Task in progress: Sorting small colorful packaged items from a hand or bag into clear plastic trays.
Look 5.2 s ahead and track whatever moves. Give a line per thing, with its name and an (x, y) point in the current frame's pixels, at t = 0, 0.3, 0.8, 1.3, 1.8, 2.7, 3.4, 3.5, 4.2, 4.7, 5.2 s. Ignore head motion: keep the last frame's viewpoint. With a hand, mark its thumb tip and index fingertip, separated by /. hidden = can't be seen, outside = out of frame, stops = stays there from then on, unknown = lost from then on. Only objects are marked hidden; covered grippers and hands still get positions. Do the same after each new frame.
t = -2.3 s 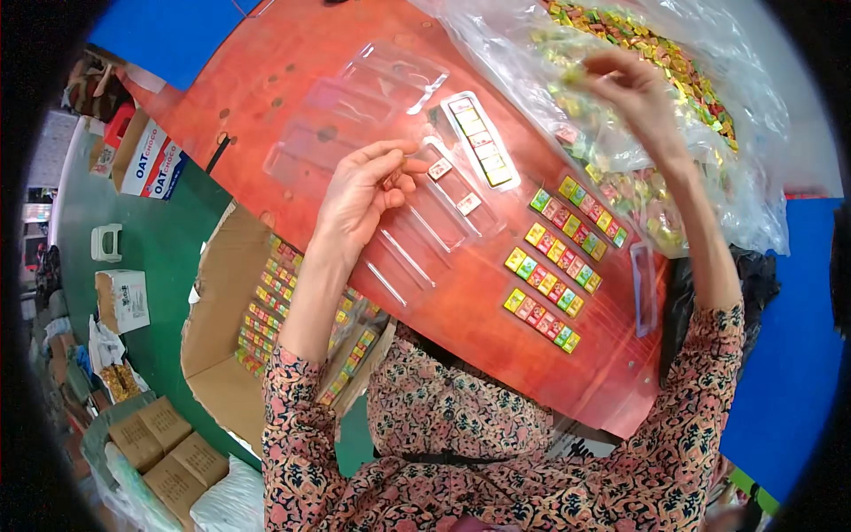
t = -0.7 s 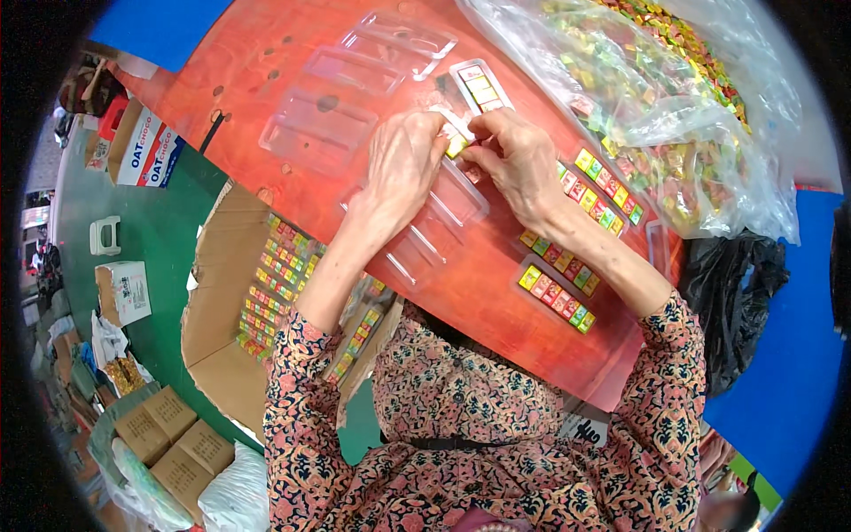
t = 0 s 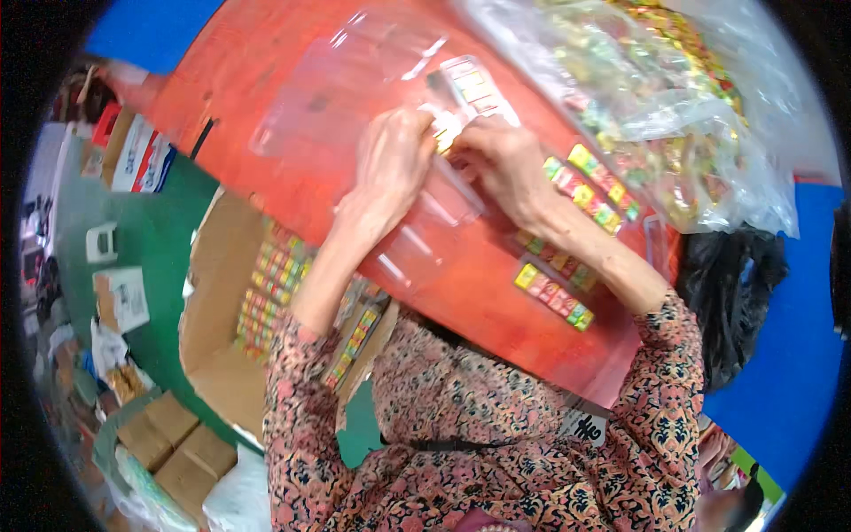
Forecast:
green wrapped candy: hidden hidden hidden hidden (440, 114) hidden hidden (426, 132) (424, 135) hidden hidden
yellow wrapped candy: hidden hidden hidden hidden hidden (402, 130) (461, 118) (474, 132) (675, 88) (671, 111) hidden
left hand: (427, 139)/(422, 127) (421, 134)/(414, 135) (424, 133)/(411, 132) (425, 129)/(413, 124) (413, 122)/(401, 120) (398, 84)/(427, 112) (403, 110)/(421, 117) (408, 128)/(414, 130) (431, 149)/(417, 137) (439, 152)/(425, 139) (437, 158)/(426, 142)
right hand: (462, 157)/(455, 153) (520, 124)/(520, 113) (694, 79)/(691, 73) (703, 73)/(703, 67) (454, 111)/(449, 100) (461, 115)/(460, 106) (473, 124)/(471, 114) (481, 134)/(479, 124) (694, 96)/(664, 66) (670, 115)/(665, 95) (726, 81)/(717, 73)

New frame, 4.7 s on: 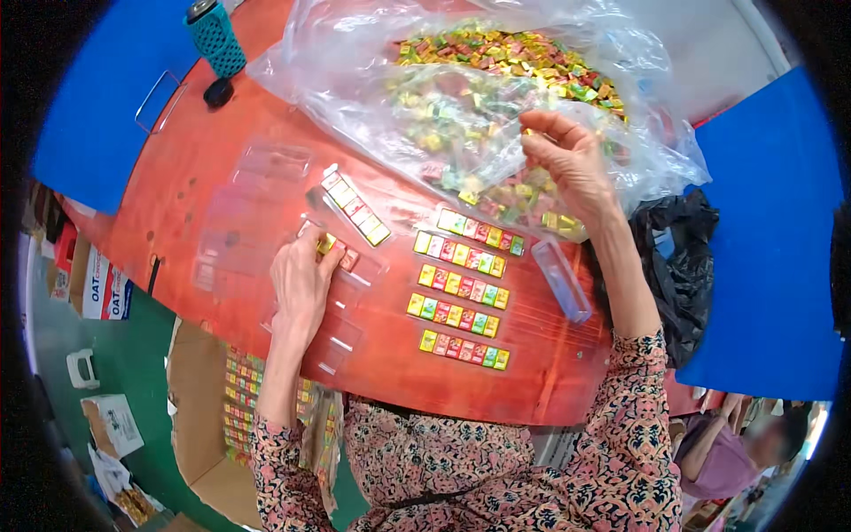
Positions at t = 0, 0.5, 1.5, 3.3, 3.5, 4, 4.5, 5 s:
yellow wrapped candy: (528, 133) hidden hidden (374, 256) (373, 260) (366, 271) (366, 272) (371, 264)
right hand: (526, 138)/(519, 120) (589, 70)/(579, 67) (592, 76)/(592, 77) (373, 243)/(372, 243) (373, 260)/(379, 248) (381, 267)/(372, 264) (387, 270)/(377, 265) (396, 266)/(382, 262)

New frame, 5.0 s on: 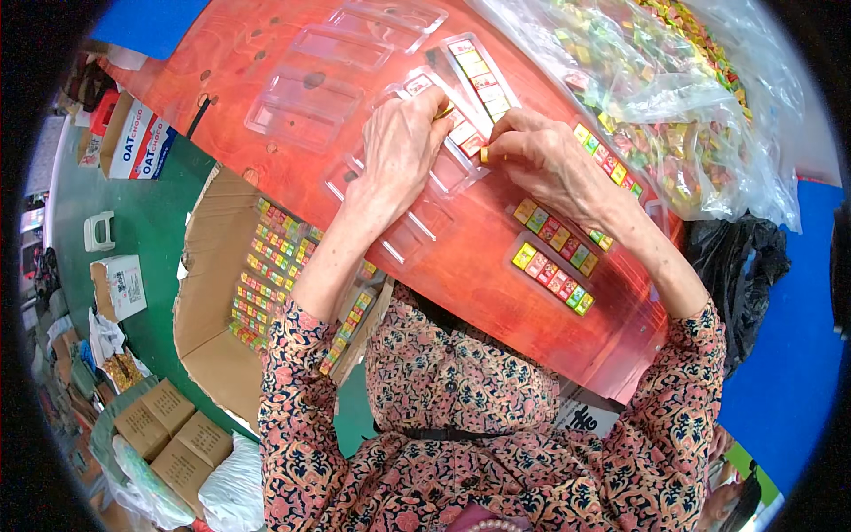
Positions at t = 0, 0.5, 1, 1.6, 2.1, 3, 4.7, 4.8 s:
yellow wrapped candy: (435, 110) (435, 110) (435, 110) (435, 110) (435, 110) (435, 110) (456, 117) (466, 127)
yellow wrapped candy: (484, 154) (485, 148) (417, 141) (419, 150) (416, 161) hidden hidden hidden
red wrapped candy: hidden (455, 164) (400, 162) (401, 172) hidden hidden hidden hidden
left hand: (450, 119)/(442, 109) (466, 111)/(486, 139) (397, 124)/(420, 132) (398, 131)/(425, 136) (403, 135)/(423, 138) (407, 97)/(406, 94) stops
right hand: (513, 166)/(498, 156) (522, 127)/(518, 111) (720, 78)/(722, 76) (743, 68)/(738, 63) (582, 74)/(558, 76) (453, 116)/(450, 100) (469, 120)/(473, 111) (476, 126)/(479, 118)

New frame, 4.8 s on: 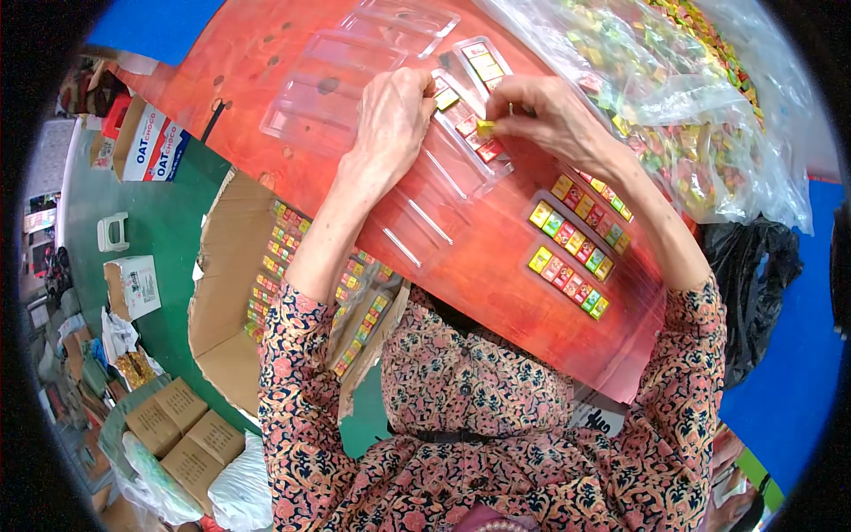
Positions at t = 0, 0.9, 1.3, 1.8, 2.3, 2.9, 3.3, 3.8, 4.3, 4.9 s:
yellow wrapped candy: (485, 128) (498, 147) (488, 142) stops
green wrapped candy: hidden hidden hidden hidden hidden (522, 141) (497, 158) (490, 166) stops
left hand: (425, 97)/(426, 93) (431, 100)/(427, 90) (430, 98)/(427, 95) (465, 121)/(461, 115) (468, 123)/(461, 121) (479, 146)/(472, 137) (478, 137)/(470, 133) (438, 131)/(434, 125) (469, 139)/(463, 133) (469, 136)/(463, 133)
right hand: (495, 127)/(498, 119) (508, 144)/(508, 136) (493, 135)/(488, 127) (497, 136)/(492, 133) (502, 123)/(500, 119) (526, 145)/(515, 124) (515, 154)/(510, 139) (508, 160)/(504, 149) (501, 157)/(502, 147) (495, 157)/(494, 147)

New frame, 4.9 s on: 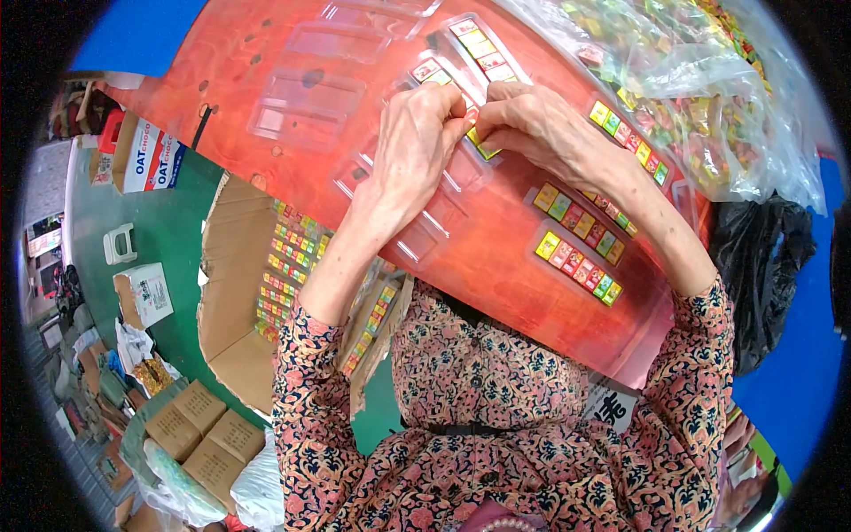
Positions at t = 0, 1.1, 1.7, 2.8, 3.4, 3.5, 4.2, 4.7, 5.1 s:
yellow wrapped candy: hidden hidden hidden hidden hidden hidden (437, 135) (440, 131) (435, 107)
left hand: (464, 118)/(458, 115) (459, 125)/(458, 118) (459, 125)/(459, 117) (459, 124)/(456, 121) (460, 124)/(456, 120) (461, 122)/(456, 118) (372, 100)/(448, 113) (406, 135)/(424, 123) (370, 132)/(384, 122)
right hand: (494, 138)/(491, 128) (492, 142)/(486, 132) (489, 134)/(485, 127) (493, 143)/(488, 134) (493, 144)/(490, 136) (495, 144)/(491, 136) (463, 143)/(453, 112) (449, 134)/(448, 129) (435, 97)/(446, 91)

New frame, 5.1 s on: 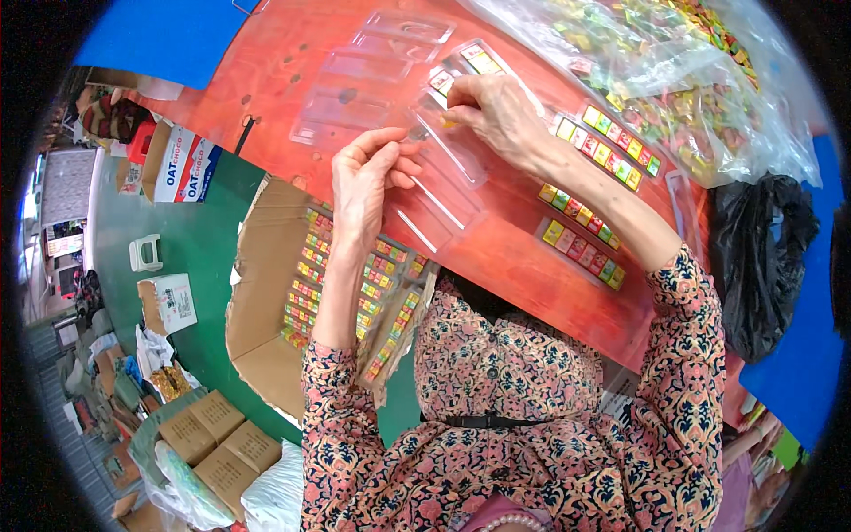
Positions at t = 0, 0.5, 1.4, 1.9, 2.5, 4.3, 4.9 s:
yellow wrapped candy: (449, 120) (449, 128) (428, 128) (426, 127) (485, 135) stops
red wrapped candy: hidden hidden hidden (407, 179) (441, 130) hidden (460, 147)
left hand: (395, 141)/(407, 134) (430, 188)/(430, 182) (436, 184)/(426, 174) (412, 156)/(417, 165) (387, 132)/(409, 132) outside outside
right hand: (449, 112)/(458, 107) (448, 115)/(453, 111) (433, 121)/(438, 113) (437, 121)/(434, 113) (450, 138)/(455, 120) (656, 75)/(652, 42) outside

